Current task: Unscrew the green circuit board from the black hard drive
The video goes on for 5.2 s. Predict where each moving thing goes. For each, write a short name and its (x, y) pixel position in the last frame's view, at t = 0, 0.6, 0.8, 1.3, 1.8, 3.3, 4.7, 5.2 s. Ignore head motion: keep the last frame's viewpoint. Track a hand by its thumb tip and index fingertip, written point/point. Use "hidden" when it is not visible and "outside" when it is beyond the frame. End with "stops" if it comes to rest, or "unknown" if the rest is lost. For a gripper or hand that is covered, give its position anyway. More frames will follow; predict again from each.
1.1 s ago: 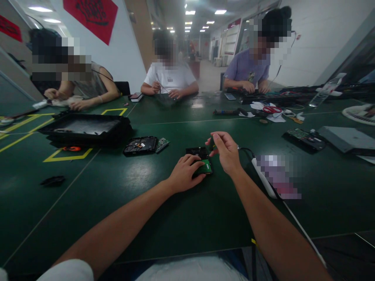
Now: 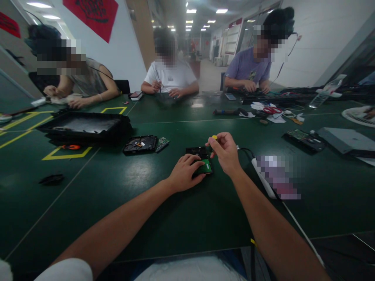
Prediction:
right hand: (211, 138)/(216, 138) (215, 135)/(210, 137) (213, 137)/(211, 138) (218, 134)/(212, 134) (213, 137)/(209, 137) (218, 135)/(210, 136) stops

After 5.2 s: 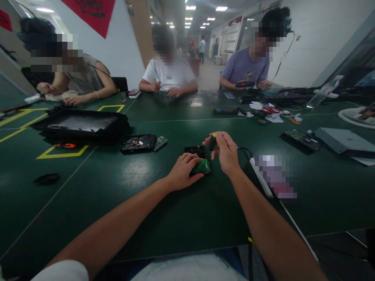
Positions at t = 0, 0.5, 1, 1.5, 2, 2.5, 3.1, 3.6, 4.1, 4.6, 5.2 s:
left hand: (202, 175)/(204, 160) (202, 174)/(203, 159) (202, 174)/(203, 159) (202, 173)/(203, 161) (202, 173)/(203, 162) (202, 172)/(203, 161) (193, 165)/(198, 163) (194, 166)/(195, 165) stops

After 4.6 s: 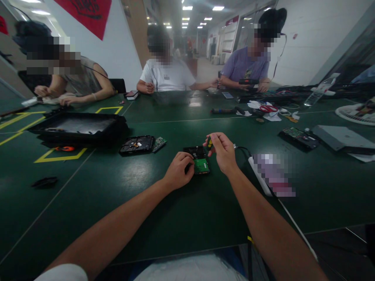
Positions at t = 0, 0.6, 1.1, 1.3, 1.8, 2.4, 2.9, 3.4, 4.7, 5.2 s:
left hand: (192, 165)/(194, 165) (192, 168)/(194, 168) (192, 168)/(195, 168) (193, 168)/(195, 168) (192, 166)/(194, 167) (185, 162)/(190, 162) (186, 162)/(190, 163) (198, 169)/(201, 162) (200, 172)/(202, 163) (200, 172)/(202, 163)

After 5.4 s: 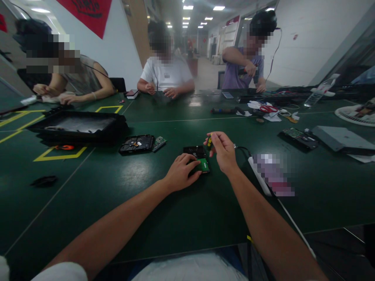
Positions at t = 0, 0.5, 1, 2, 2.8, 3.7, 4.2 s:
green and yellow screwdriver: (209, 144) (210, 143) (211, 143) (208, 145) (212, 142) (219, 142) (213, 144)
right hand: (213, 135)/(208, 136) (214, 133)/(209, 135) (215, 133)/(210, 135) (208, 137)/(210, 136) (216, 133)/(211, 134) (224, 129)/(226, 132) (214, 135)/(217, 134)

